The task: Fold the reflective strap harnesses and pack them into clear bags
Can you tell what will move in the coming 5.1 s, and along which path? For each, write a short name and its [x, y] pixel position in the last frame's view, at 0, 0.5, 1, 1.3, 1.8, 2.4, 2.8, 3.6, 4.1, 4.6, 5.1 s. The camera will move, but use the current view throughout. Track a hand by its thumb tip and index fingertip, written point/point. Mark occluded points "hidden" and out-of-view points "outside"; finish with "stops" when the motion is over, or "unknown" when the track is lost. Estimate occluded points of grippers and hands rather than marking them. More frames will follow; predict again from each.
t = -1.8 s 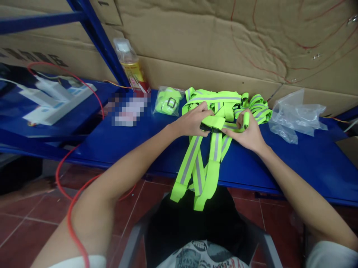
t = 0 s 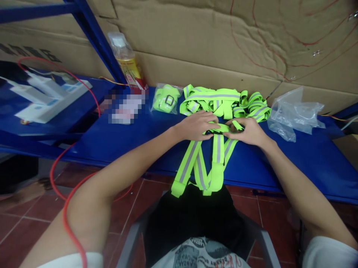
neon green reflective strap harness: [208, 150] [210, 152] [210, 150] [211, 150] [212, 148] [213, 149] stops
left hand: [213, 134]/[220, 131] [215, 135]/[219, 135] [229, 124]/[217, 128] [215, 116]/[207, 120] [209, 120]/[202, 124] [210, 125]/[211, 122] [210, 122]/[212, 116] [207, 124]/[213, 115] [208, 123]/[219, 118] [208, 124]/[217, 118] [208, 121]/[214, 115]
right hand: [224, 134]/[226, 128] [221, 125]/[235, 124] [220, 137]/[223, 127] [217, 135]/[220, 123] [224, 125]/[222, 123] [220, 132]/[225, 128] [222, 128]/[222, 121] [223, 129]/[226, 124] [226, 127]/[223, 119] [224, 131]/[223, 122] [226, 127]/[226, 119]

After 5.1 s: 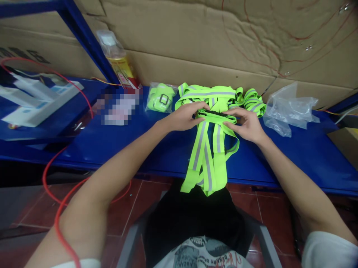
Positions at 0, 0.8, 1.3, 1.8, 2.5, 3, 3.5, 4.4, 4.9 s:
neon green reflective strap harness: [211, 145] [212, 148] [209, 145] [208, 143] [208, 142] [208, 142] [205, 141] [204, 139] [208, 135]
left hand: [203, 119]/[209, 112] [200, 131]/[206, 128] [200, 126]/[209, 114] unknown
right hand: [221, 124]/[221, 116] [220, 133]/[220, 120] [217, 134]/[222, 119] [227, 127]/[221, 111] [220, 126]/[224, 125] [220, 128]/[218, 118] [225, 119]/[223, 117] [215, 132]/[217, 121] [218, 127]/[222, 113]

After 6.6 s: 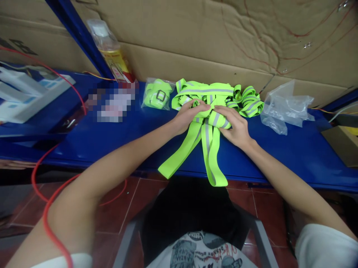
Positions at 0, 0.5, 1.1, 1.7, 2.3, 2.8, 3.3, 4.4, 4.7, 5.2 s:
neon green reflective strap harness: [207, 130] [208, 123] [212, 121] [212, 121] [211, 119] [216, 112] [216, 111] [213, 111] [211, 112] [216, 109]
left hand: [212, 106]/[206, 108] [213, 120]/[209, 92] [215, 120]/[213, 116] [217, 113]/[209, 105] [211, 121]/[206, 88] [215, 110]/[216, 113] [219, 107]/[220, 105] [214, 100]/[217, 102] [216, 108]/[213, 104] [218, 109]/[214, 102]
right hand: [214, 126]/[212, 111] [218, 125]/[217, 102] [214, 125]/[221, 107] [213, 125]/[220, 109] [218, 127]/[214, 111] [214, 123]/[224, 102] [215, 123]/[223, 102] [215, 122]/[217, 104] [212, 129]/[216, 105] [210, 124]/[221, 106]

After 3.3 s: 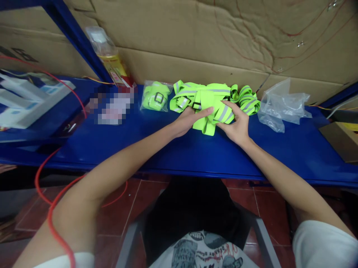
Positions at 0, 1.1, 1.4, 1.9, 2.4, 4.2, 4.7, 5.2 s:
neon green reflective strap harness: [213, 111] [209, 111] [208, 113] [212, 109] [211, 110] [201, 121] [202, 121] [203, 124]
clear plastic bag: [282, 98] [282, 98] [282, 98] [282, 98] [282, 98] [280, 101] [280, 82] [219, 94]
left hand: [215, 107]/[216, 105] [210, 100]/[214, 103] [212, 108]/[209, 104] [214, 109]/[210, 102] [213, 108]/[209, 99] [203, 118]/[202, 113] [204, 117]/[202, 114] [211, 114]/[203, 118]
right hand: [212, 123]/[219, 102] [212, 122]/[213, 104] [209, 129]/[212, 105] [207, 124]/[218, 106] [208, 125]/[213, 107] [260, 106]/[280, 96] [279, 90]/[278, 87] [221, 115]/[224, 105]

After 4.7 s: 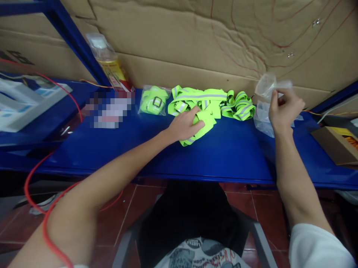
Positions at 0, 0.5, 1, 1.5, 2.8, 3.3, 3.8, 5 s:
neon green reflective strap harness: [200, 126] [201, 128] [201, 127] [197, 123] [210, 119] [216, 116] [215, 111] [211, 113]
clear plastic bag: [273, 89] [216, 100] [210, 98] [217, 101] [231, 106] [223, 109] [215, 104] [209, 108]
left hand: [202, 122]/[200, 119] [208, 119]/[201, 123] [207, 118]/[200, 104] [203, 113]/[198, 108] [205, 127]/[209, 108] [203, 129]/[201, 123] [210, 125]/[208, 116] [212, 130]/[207, 107]
right hand: [272, 96]/[272, 93] [219, 120]/[221, 110] [218, 121]/[215, 111] [212, 126]/[208, 113] [213, 117]/[212, 112] [204, 129]/[207, 118] [213, 115]/[230, 97] [212, 117]/[213, 108]

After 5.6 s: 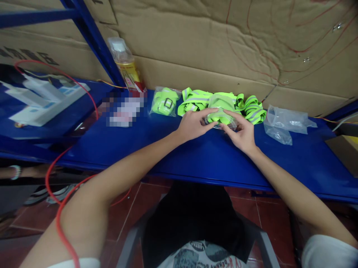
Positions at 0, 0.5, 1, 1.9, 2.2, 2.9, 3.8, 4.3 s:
neon green reflective strap harness: [220, 114] [222, 112] [221, 111] [214, 136] [219, 136] [220, 138] [220, 141] [222, 144]
clear plastic bag: [221, 110] [222, 110] [221, 109] [214, 133] [219, 133] [221, 136] [220, 139] [222, 142]
left hand: [217, 123]/[218, 111] [214, 122]/[220, 110] [215, 127]/[221, 111] [220, 109]/[212, 118] [222, 110]/[218, 116] [217, 112]/[214, 115] [217, 116]/[211, 119] [219, 122]/[214, 123]
right hand: [220, 126]/[223, 111] [223, 122]/[228, 107] [231, 115]/[231, 109] [227, 123]/[220, 125] [229, 117]/[226, 120] [225, 120]/[224, 119] stops

